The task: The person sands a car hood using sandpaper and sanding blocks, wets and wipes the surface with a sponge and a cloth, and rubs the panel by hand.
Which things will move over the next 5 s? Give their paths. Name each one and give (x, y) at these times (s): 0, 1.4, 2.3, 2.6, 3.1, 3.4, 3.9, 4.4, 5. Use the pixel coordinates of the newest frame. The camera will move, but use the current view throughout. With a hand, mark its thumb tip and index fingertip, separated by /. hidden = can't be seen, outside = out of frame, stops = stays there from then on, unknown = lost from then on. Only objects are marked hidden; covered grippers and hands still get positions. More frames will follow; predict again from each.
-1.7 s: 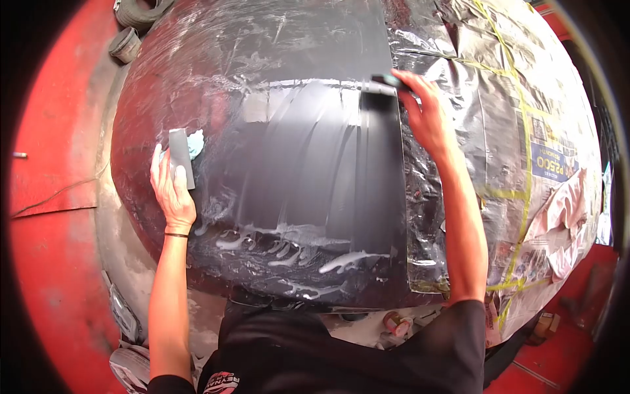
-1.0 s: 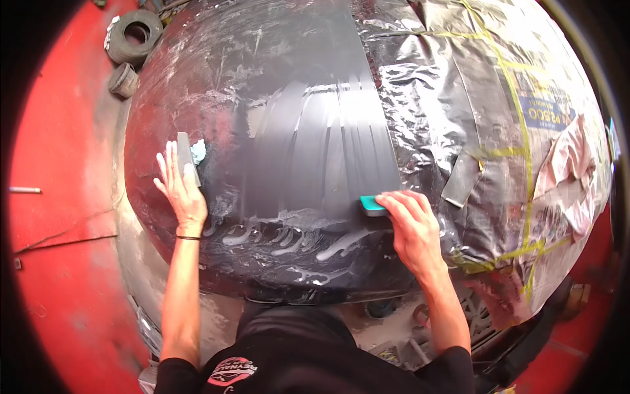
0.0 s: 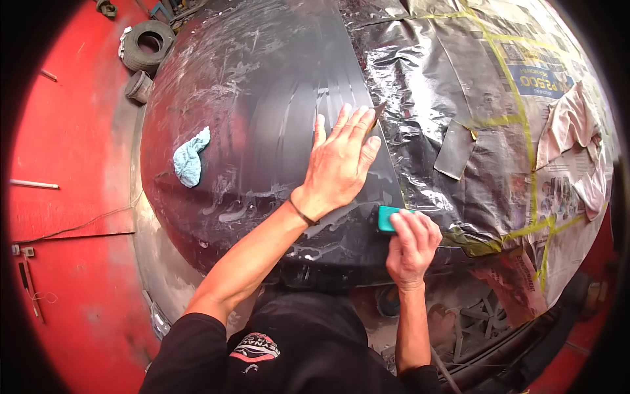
gray folded sandpaper: (370, 125) (361, 120) (356, 129) (357, 125) (342, 115) (344, 113) (352, 112) (355, 106) (357, 108)
left hand: (377, 143)/(370, 113) (197, 148)/(186, 138) stops
right hand: (396, 235)/(396, 217) (355, 139)/(360, 106) (345, 142)/(355, 111) (344, 137)/(358, 107) (333, 123)/(347, 96) (334, 123)/(350, 96) (348, 124)/(357, 95) (362, 118)/(359, 91) (365, 117)/(356, 92)

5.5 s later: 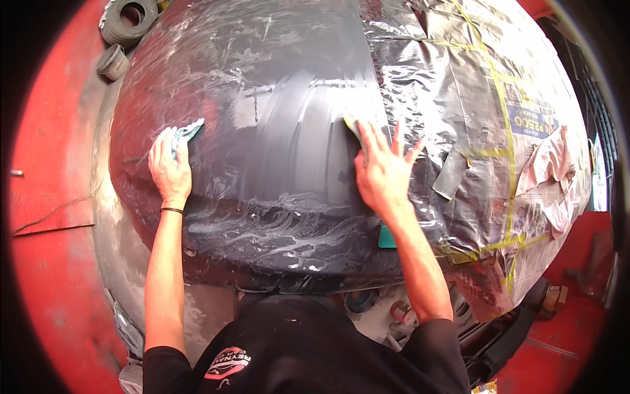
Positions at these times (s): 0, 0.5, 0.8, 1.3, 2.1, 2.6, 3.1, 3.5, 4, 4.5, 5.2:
gray folded sandpaper: (358, 132) (360, 129) (353, 133) (354, 130) (388, 154) (267, 145) (92, 133) (138, 87) (339, 49) (368, 126) (370, 129)
right hand: (361, 158)/(363, 122) (364, 147)/(364, 114) (352, 160)/(362, 126) (345, 143)/(359, 116) (373, 178)/(391, 141) (270, 166)/(262, 121) (118, 178)/(106, 159) (147, 148)/(132, 132) (346, 66)/(332, 37) (362, 144)/(374, 117) (366, 158)/(371, 126)

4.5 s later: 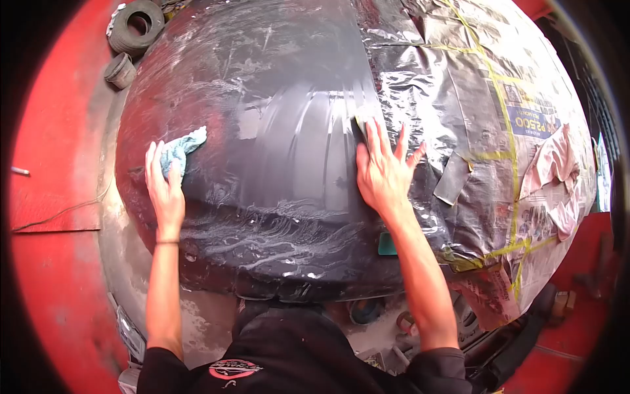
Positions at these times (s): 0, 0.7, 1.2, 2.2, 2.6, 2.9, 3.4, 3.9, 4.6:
gray folded sandpaper: (366, 132) (368, 135) (375, 121) (368, 131) (363, 123) (364, 122) (372, 130) (376, 130) (365, 124)
left hand: (172, 161)/(160, 143) (182, 145)/(175, 132) stops
right hand: (361, 150)/(372, 123) (365, 164)/(369, 132) (374, 134)/(380, 105) (361, 151)/(371, 121) (359, 137)/(376, 111) (361, 136)/(373, 110) (374, 157)/(377, 125) (372, 157)/(381, 125) (359, 138)/(370, 110)

